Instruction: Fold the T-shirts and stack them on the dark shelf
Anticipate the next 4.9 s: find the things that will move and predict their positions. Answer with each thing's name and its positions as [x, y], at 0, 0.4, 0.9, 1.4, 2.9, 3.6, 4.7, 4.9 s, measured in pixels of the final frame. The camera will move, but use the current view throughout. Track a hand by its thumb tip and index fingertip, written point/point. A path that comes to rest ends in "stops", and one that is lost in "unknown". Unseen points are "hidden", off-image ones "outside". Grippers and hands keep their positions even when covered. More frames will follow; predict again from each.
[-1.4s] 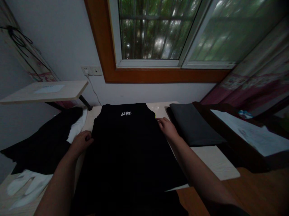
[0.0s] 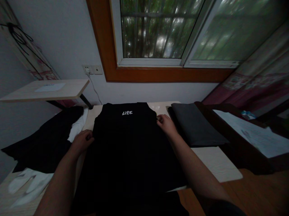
right hand: [158, 121]/[157, 118] [157, 121]/[156, 119] [158, 120]/[155, 118] [158, 120]/[157, 116] [160, 122]/[157, 120] [159, 121]/[159, 119] [151, 124]/[152, 117] [152, 124]/[154, 117]

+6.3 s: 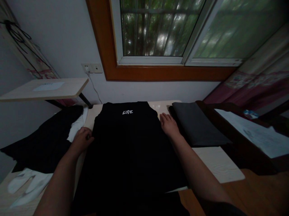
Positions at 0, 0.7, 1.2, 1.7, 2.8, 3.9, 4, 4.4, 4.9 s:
black printed sleeveless T-shirt: [128, 149] [128, 150] [128, 149] [128, 149] [128, 151] [129, 154] [129, 155] [131, 157] [131, 157]
left hand: [92, 137]/[90, 137] [92, 137]/[90, 137] [92, 137]/[90, 138] [91, 138]/[89, 139] [92, 138]/[95, 134] [94, 137]/[95, 134] [93, 140]/[94, 138] [92, 146]/[92, 145] [96, 135]/[98, 129]
right hand: [162, 120]/[160, 115] [159, 121]/[157, 118] [159, 121]/[158, 118] [159, 122]/[158, 118] [161, 125]/[156, 120] [163, 128]/[159, 122] [164, 129]/[160, 123] [169, 135]/[164, 126] [160, 120]/[163, 116]

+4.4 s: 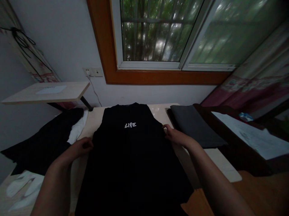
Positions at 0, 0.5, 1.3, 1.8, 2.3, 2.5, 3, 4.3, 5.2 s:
black printed sleeveless T-shirt: [131, 159] [131, 159] [131, 161] [131, 161] [132, 159] [131, 159] [125, 160] [121, 161] [126, 160]
left hand: [92, 148]/[92, 147] [96, 137]/[98, 131] [103, 135]/[104, 135] [134, 117]/[129, 112] [135, 115]/[130, 108] [130, 111]/[128, 105] [116, 105]/[115, 99] [110, 117]/[109, 112] [108, 116]/[106, 111]
right hand: [167, 137]/[162, 129] [159, 123]/[161, 118] [158, 123]/[158, 124] [141, 130]/[138, 127] [141, 131]/[138, 129] [139, 132]/[137, 129] [115, 129]/[118, 125] [126, 136]/[125, 135] [137, 139]/[135, 128]

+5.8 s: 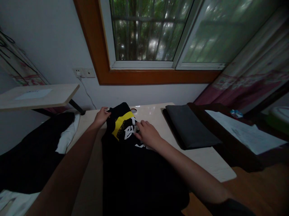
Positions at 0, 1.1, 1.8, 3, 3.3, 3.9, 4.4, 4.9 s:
left hand: [110, 113]/[108, 108] [108, 108]/[108, 103] [107, 110]/[106, 107] [113, 120]/[115, 114] [113, 119]/[115, 113] [108, 125]/[111, 121] [107, 142]/[110, 136] [108, 137]/[111, 132]
right hand: [135, 134]/[135, 126] [109, 137]/[108, 137] [105, 146]/[103, 144] [120, 113]/[122, 107] [123, 113]/[124, 107] [133, 128]/[130, 121] [139, 139]/[135, 132] [138, 137]/[135, 131]

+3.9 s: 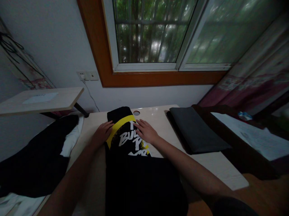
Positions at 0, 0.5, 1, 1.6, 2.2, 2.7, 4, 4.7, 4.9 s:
black printed sleeveless T-shirt: [135, 165] [136, 166] [136, 165] [136, 164] [138, 156] [136, 152] [133, 147] [130, 149] [131, 150]
left hand: [112, 128]/[115, 124] [111, 146]/[114, 140] [112, 140]/[115, 135] [111, 140]/[114, 136] [114, 126]/[116, 122] [116, 128]/[117, 124] [110, 136]/[113, 130] [122, 150]/[131, 147] [126, 150]/[131, 148]
right hand: [137, 131]/[134, 124] [143, 143]/[139, 135] [143, 141]/[139, 134] [142, 135]/[139, 138] [141, 120]/[139, 122] [147, 129]/[143, 127] [157, 134]/[156, 131] [145, 157]/[139, 152] [142, 163]/[143, 152]

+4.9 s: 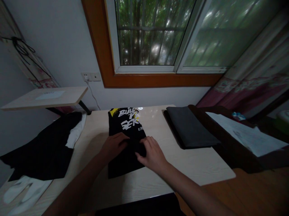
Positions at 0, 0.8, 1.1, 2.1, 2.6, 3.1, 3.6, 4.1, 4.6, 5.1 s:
left hand: [124, 141]/[129, 140] [118, 155]/[120, 155] [116, 167]/[118, 169] [116, 140]/[114, 130] [114, 140]/[115, 133] [112, 139]/[114, 135] [110, 138]/[111, 134] [109, 138]/[110, 134] [109, 150]/[112, 142] [107, 153]/[107, 154]
right hand: [138, 153]/[139, 144] [160, 161]/[154, 157] [160, 163]/[153, 161] [123, 168]/[116, 166] [116, 171]/[115, 170] [112, 173]/[111, 174] [110, 170]/[109, 171] [113, 176]/[106, 176] [133, 150]/[130, 144] [139, 167]/[132, 147]

